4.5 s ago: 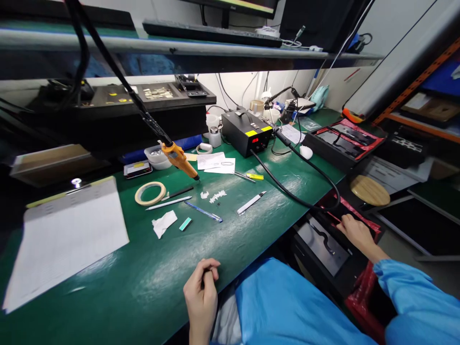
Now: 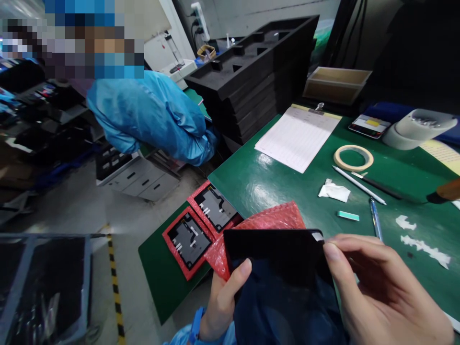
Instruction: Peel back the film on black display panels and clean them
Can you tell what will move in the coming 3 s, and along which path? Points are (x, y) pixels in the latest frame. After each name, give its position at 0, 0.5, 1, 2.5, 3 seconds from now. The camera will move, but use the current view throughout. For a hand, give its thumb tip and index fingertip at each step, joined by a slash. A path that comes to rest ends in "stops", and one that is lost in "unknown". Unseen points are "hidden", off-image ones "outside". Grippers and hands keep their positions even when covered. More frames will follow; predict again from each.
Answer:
black display panel: (282, 287) (284, 285) (308, 311) (311, 257) (314, 271)
red bubble wrap sleeve: (257, 235) (261, 239) (278, 277) (283, 249) (287, 255)
left hand: (246, 253)/(238, 229) (255, 260)/(240, 233) (220, 278)/(296, 270) (284, 245)/(283, 222) (278, 248)/(256, 209)
right hand: (324, 238)/(327, 246) (328, 230)/(332, 236) (327, 246)/(326, 248) (295, 251)/(283, 243) (389, 253)/(381, 244)

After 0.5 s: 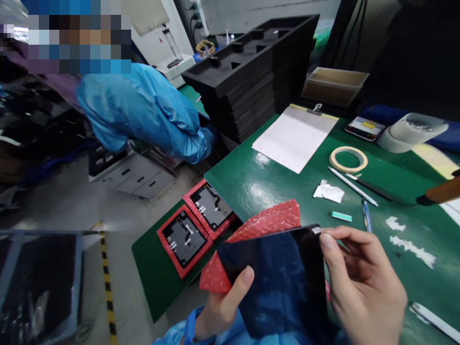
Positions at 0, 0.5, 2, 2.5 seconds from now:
black display panel: (277, 286) (299, 312) (304, 258) (306, 272)
red bubble wrap sleeve: (255, 240) (270, 278) (277, 249) (281, 256)
left hand: (249, 261)/(235, 233) (211, 280)/(288, 270) (278, 246)/(278, 223) (272, 249)/(252, 209)
right hand: (320, 232)/(325, 238) (319, 248)/(318, 249) (289, 252)/(277, 244) (379, 255)/(372, 246)

